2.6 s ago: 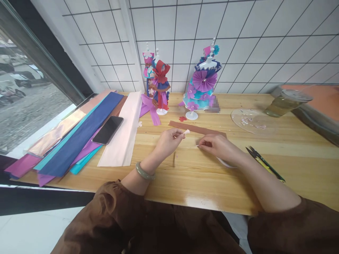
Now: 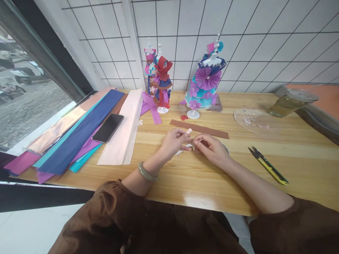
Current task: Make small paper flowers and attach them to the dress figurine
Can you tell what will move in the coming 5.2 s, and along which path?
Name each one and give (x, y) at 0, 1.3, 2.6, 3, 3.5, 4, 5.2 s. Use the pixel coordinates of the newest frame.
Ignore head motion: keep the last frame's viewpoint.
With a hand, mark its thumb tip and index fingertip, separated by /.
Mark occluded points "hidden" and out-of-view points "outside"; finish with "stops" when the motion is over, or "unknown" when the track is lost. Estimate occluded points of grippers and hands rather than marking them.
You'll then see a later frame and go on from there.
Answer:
pale pink pleated paper flower: (189, 132) (188, 138) (190, 132) (188, 127) (192, 136) (195, 136) (196, 135)
white tape strip: (185, 148) (192, 147) (182, 173) (183, 171) (190, 172) (185, 170) (183, 159)
thin white tape roll: (219, 150) (213, 151) stops
left hand: (191, 134)/(187, 135) (191, 138)/(187, 140) (191, 135)/(189, 136) (188, 130)/(188, 132) (191, 139)/(190, 141) (193, 140)/(195, 140) (194, 140)/(198, 140)
right hand: (196, 143)/(195, 145) (204, 133)/(203, 139) (194, 146)/(191, 134) (194, 146)/(191, 147) (197, 145)/(196, 147) (195, 143)/(192, 142) (198, 141)/(193, 140)

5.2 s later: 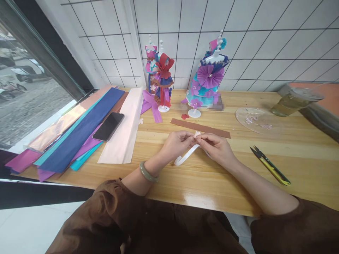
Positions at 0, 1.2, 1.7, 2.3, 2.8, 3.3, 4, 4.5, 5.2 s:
pale pink pleated paper flower: (197, 134) (197, 135) (196, 135) (196, 137) (197, 139) (196, 139) (197, 142) (198, 142) (199, 139)
white tape strip: (184, 158) (185, 162) (184, 157) (185, 162) (186, 162) (188, 165) (194, 166) (197, 167) (197, 163)
left hand: (195, 139)/(199, 139) (197, 137)/(198, 139) (195, 136)/(196, 140) (195, 138)/(196, 141) (195, 139)/(196, 143) (195, 140)/(194, 143) (197, 141)/(196, 148) (197, 142)/(197, 148) (195, 136)/(195, 142)

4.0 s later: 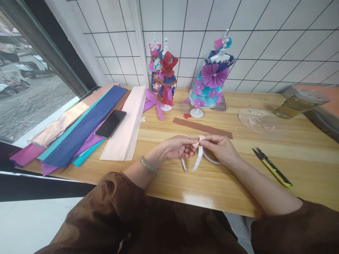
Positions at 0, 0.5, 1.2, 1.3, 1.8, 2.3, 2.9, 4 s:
pale pink pleated paper flower: (200, 141) (200, 141) (201, 139) (202, 138) (204, 135) (203, 135) stops
white tape strip: (196, 165) (198, 166) (199, 162) (193, 161) (191, 157) (192, 159) (194, 160) (185, 157)
left hand: (200, 141)/(198, 147) (199, 141)/(199, 148) (197, 135)/(198, 141) (198, 134)/(198, 137) (201, 139)/(205, 138) (200, 139)/(204, 139) (199, 139)/(202, 140) (196, 139)/(196, 139)

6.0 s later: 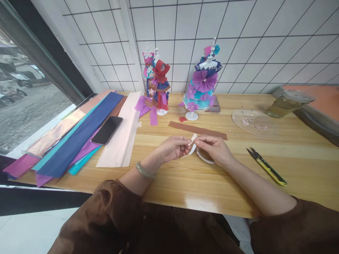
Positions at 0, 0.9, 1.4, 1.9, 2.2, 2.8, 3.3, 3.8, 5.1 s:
white tape strip: (192, 150) (196, 152) (194, 150) (191, 150) (190, 147) (189, 150) (189, 147) (186, 152) (179, 129)
yellow and black thread snips: (266, 167) (266, 167) (266, 167) (266, 167) (266, 167) (266, 167) (266, 167) (266, 167) (247, 156)
right hand: (196, 143)/(193, 143) (197, 143)/(192, 145) (196, 140)/(195, 145) (196, 142)/(193, 145) (195, 142)/(192, 143) (195, 142)/(193, 145) (196, 141)/(194, 136) (191, 149)/(192, 152) (256, 162)/(249, 160)

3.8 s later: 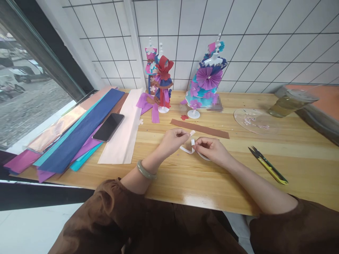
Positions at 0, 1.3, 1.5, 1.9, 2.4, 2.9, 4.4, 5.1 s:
pale pink pleated paper flower: (192, 133) (193, 139) (195, 140) (197, 143) (200, 145) (200, 146) (190, 130) (196, 137)
white tape strip: (188, 150) (182, 126) (190, 129) (193, 130) (191, 131) (199, 134) (193, 147) (197, 153)
yellow and black thread snips: (268, 165) (250, 155) (231, 150) (218, 148) (213, 148) (212, 150) (248, 151) (248, 151)
left hand: (189, 136)/(189, 139) (195, 138)/(192, 142) (196, 141)/(194, 144) (199, 142)/(196, 146) (200, 146)/(199, 149) (200, 146)/(198, 149) (189, 129)/(188, 133) (194, 138)/(194, 143)
right hand: (193, 147)/(195, 150) (257, 160)/(251, 158) (234, 153)/(226, 151) (216, 150)/(213, 156) (212, 149)/(219, 159) (212, 151)/(214, 159) (204, 154)/(208, 160) (195, 139)/(193, 126)

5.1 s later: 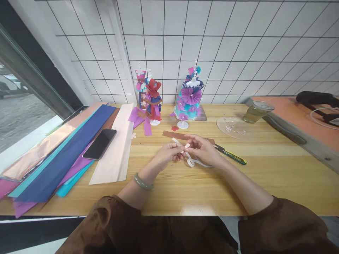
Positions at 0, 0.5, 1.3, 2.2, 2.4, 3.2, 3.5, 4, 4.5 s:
left hand: (185, 148)/(185, 153) (188, 153)/(187, 160) (179, 140)/(186, 154) (183, 146)/(183, 147) (182, 145)/(183, 147) (188, 150)/(187, 152) (185, 149)/(184, 151) (188, 152)/(187, 154) (184, 148)/(184, 150)
right hand: (186, 149)/(183, 137) (189, 155)/(186, 153) (186, 153)/(186, 152) (188, 152)/(183, 148) (191, 147)/(186, 145) (191, 146)/(188, 147) (191, 146)/(189, 148) (190, 147)/(188, 150) (192, 146)/(192, 149)

